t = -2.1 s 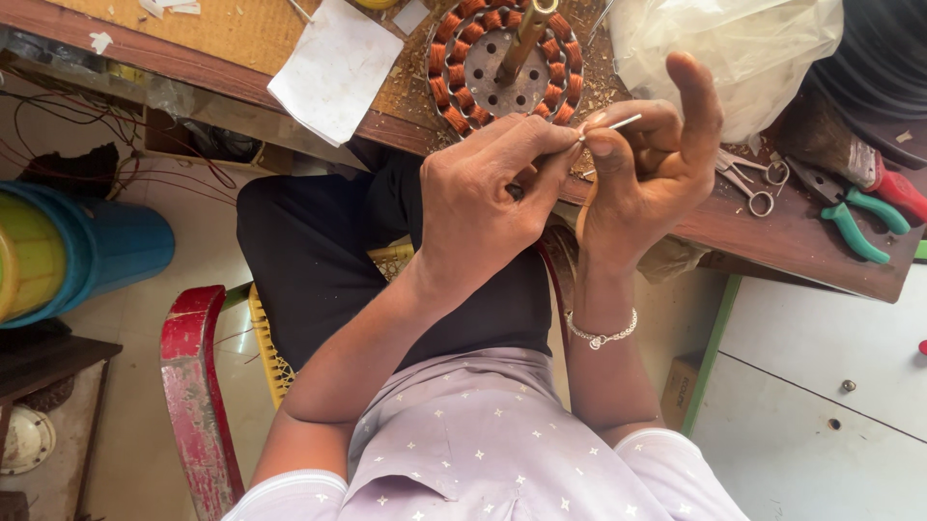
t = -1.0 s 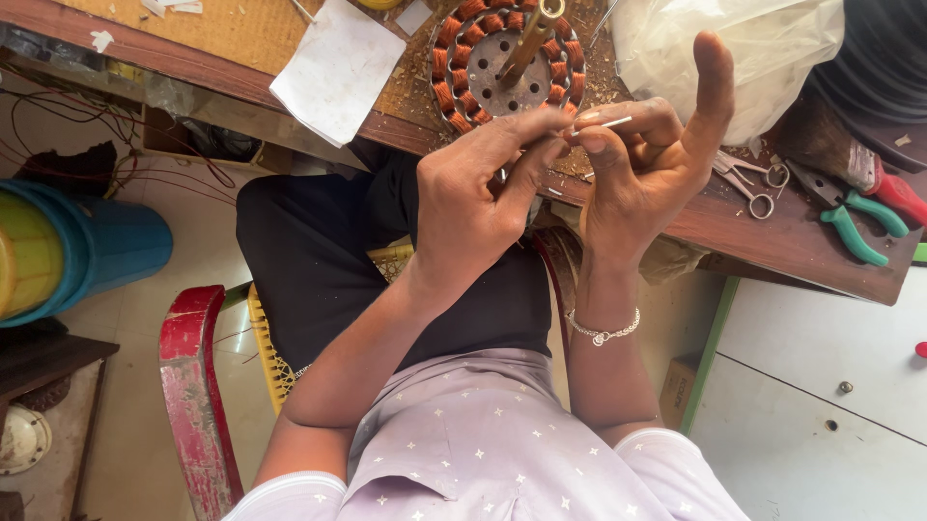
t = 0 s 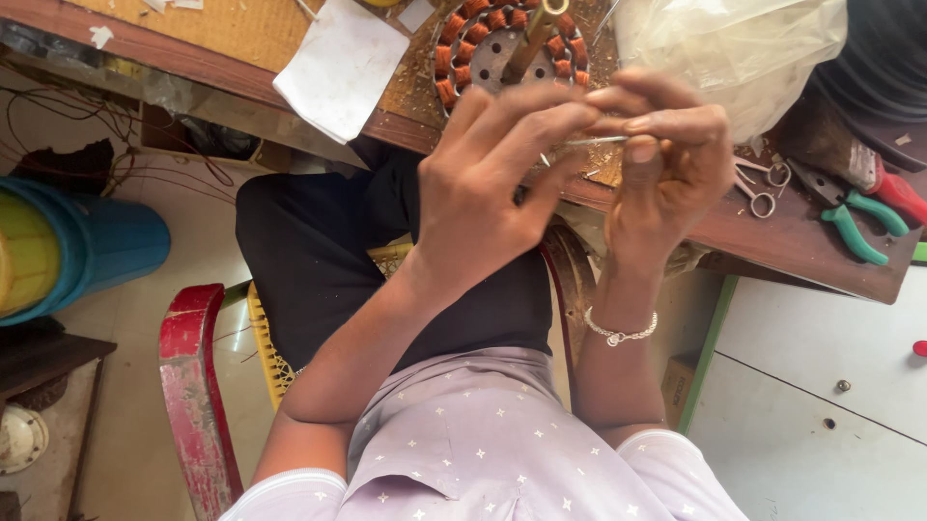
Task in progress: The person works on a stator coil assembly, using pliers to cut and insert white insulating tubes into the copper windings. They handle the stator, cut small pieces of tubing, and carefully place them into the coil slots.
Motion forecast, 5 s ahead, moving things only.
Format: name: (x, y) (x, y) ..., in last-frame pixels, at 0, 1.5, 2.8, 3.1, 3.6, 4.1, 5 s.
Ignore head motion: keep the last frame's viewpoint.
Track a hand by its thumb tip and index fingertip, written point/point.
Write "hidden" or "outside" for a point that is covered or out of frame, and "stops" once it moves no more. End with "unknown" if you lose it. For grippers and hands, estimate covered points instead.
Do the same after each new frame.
thin white insulating tube: (597, 140) (544, 112) (546, 116) (546, 121) (562, 121) (572, 115) (540, 122)
stator with copper windings and shaft: (511, 64) (509, 75) (496, 78) (498, 79) (494, 81) (488, 83) (501, 78)
left hand: (581, 151)/(585, 110) (502, 111)/(498, 85) (502, 119)/(496, 99) (503, 121)/(497, 99) (509, 123)/(500, 105) (533, 129)/(513, 89) (539, 134)/(525, 116)
right hand: (638, 137)/(642, 117) (573, 103)/(588, 82) (548, 118)/(567, 96) (556, 117)/(571, 104) (585, 107)/(592, 99) (607, 93)/(602, 97) (584, 107)/(584, 106)

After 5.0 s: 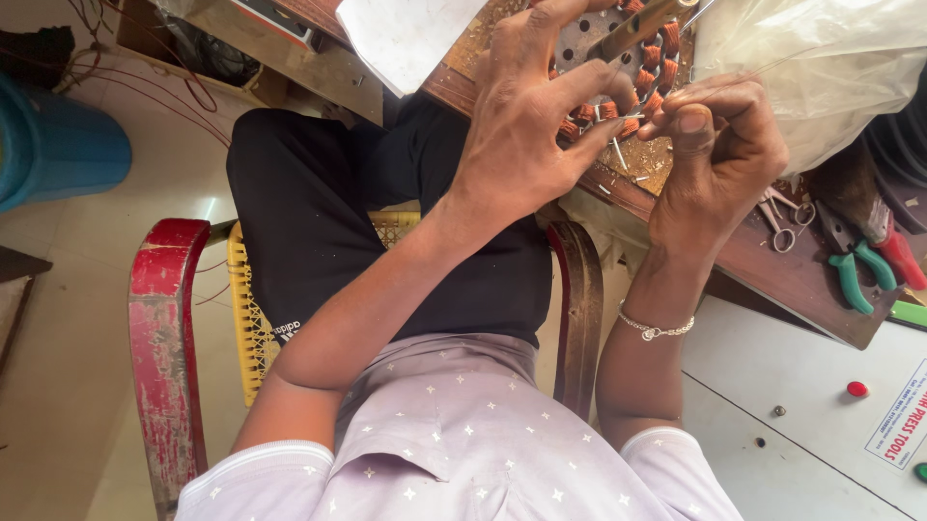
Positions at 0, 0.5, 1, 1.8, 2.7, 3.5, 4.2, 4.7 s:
left hand: (620, 130)/(617, 107) (586, 93)/(590, 56) (592, 89)/(589, 66) (633, 134)/(618, 88) (602, 107)/(598, 85) (607, 108)/(599, 87) (602, 107)/(593, 93) (606, 104)/(602, 83)
right hand: (690, 113)/(675, 111) (643, 118)/(659, 100) (620, 112)/(634, 101) (609, 176)/(650, 117) (634, 101)/(656, 84) (638, 117)/(646, 110) (624, 117)/(637, 115) (623, 114)/(650, 61)

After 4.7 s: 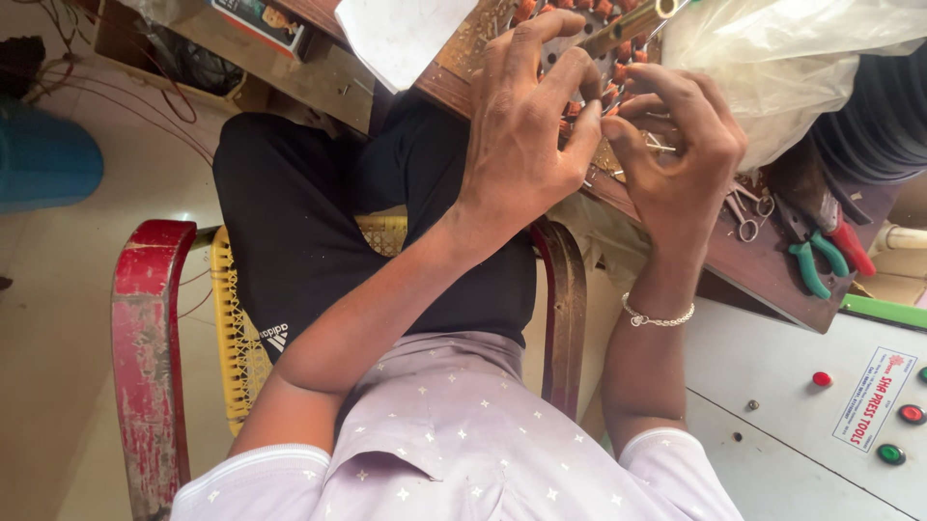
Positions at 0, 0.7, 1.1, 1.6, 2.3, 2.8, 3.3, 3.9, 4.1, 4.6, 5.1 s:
thin white insulating tube: (619, 116) (638, 117) (655, 112) (676, 90) (676, 101) (698, 127) (673, 126) (644, 126) stops
left hand: (592, 107)/(588, 87) (618, 132)/(647, 67) (634, 125)/(645, 86) (635, 109)/(641, 89) (629, 124)/(643, 99) (628, 124)/(638, 100) (619, 117)/(629, 96) (621, 115)/(629, 92) (617, 116)/(629, 94) stops
right hand: (608, 116)/(632, 68) (661, 93)/(657, 101) (662, 94)/(665, 105) (669, 85)/(667, 101) (680, 95)/(677, 104) (732, 139)/(727, 115) (622, 126)/(648, 123) (650, 116)/(646, 112) (636, 133)/(638, 124) (643, 114)/(660, 98) (695, 86)/(663, 95)

